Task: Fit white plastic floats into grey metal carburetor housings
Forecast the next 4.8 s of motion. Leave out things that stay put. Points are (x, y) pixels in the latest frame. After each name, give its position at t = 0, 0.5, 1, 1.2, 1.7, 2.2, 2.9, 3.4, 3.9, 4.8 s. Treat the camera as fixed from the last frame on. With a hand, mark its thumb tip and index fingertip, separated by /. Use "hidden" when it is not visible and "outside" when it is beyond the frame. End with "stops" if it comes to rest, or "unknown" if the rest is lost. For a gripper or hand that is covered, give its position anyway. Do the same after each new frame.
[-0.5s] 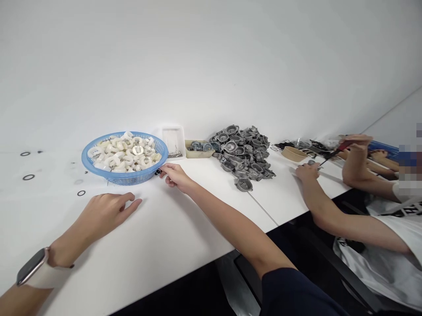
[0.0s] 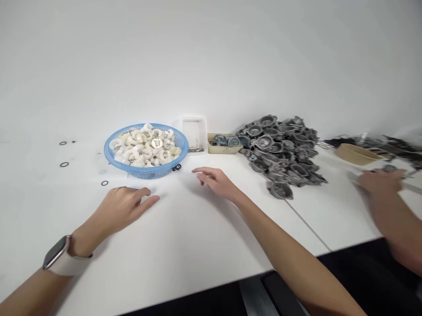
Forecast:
small black rubber rings: (177, 168) (177, 168) (178, 167) (180, 169) (183, 164) stops
left hand: (155, 197)/(145, 204) (160, 202)/(158, 198) (161, 205)/(162, 197) (158, 207)/(160, 196) (157, 209)/(160, 197) (160, 209)/(162, 198) (162, 213)/(164, 200) (171, 218)/(172, 207) stops
right hand: (197, 173)/(191, 176) (190, 188)/(182, 191) (181, 173)/(181, 164) (183, 173)/(183, 167) (186, 168)/(186, 161) (186, 167)/(186, 161) (182, 168)/(183, 162) stops

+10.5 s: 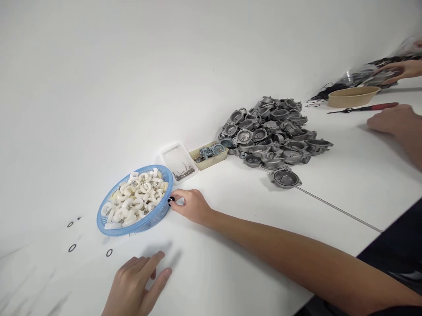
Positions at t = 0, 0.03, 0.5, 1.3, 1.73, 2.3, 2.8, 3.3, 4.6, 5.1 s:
small black rubber rings: (171, 200) (171, 200) (172, 198) (174, 194) stops

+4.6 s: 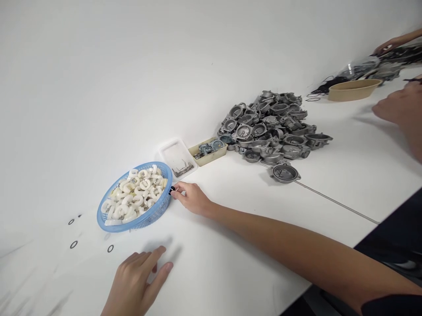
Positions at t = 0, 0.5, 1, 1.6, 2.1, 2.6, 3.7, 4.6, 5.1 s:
left hand: (166, 266)/(166, 252) (166, 267)/(166, 254) (168, 268)/(168, 254) (171, 270)/(169, 255) stops

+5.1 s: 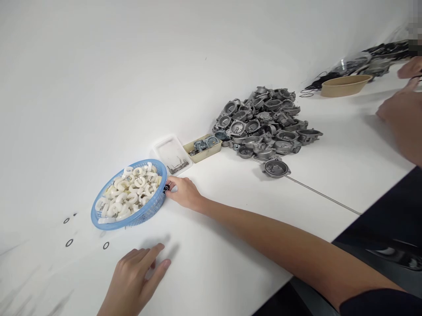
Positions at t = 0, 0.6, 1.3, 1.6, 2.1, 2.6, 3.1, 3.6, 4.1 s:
left hand: (166, 262)/(165, 250) (166, 263)/(165, 250) (165, 258)/(164, 247) (163, 253)/(159, 249) (162, 251)/(152, 256) (161, 252)/(152, 255) (161, 252)/(153, 255) (162, 249)/(151, 254) (155, 248)/(152, 254)
right hand: (169, 193)/(164, 187) (168, 193)/(163, 188) (166, 191)/(163, 186) (161, 193)/(163, 184) (165, 199)/(166, 185) (163, 194)/(167, 182) (160, 187)/(165, 181) (160, 189)/(167, 180) (164, 207)/(163, 203)

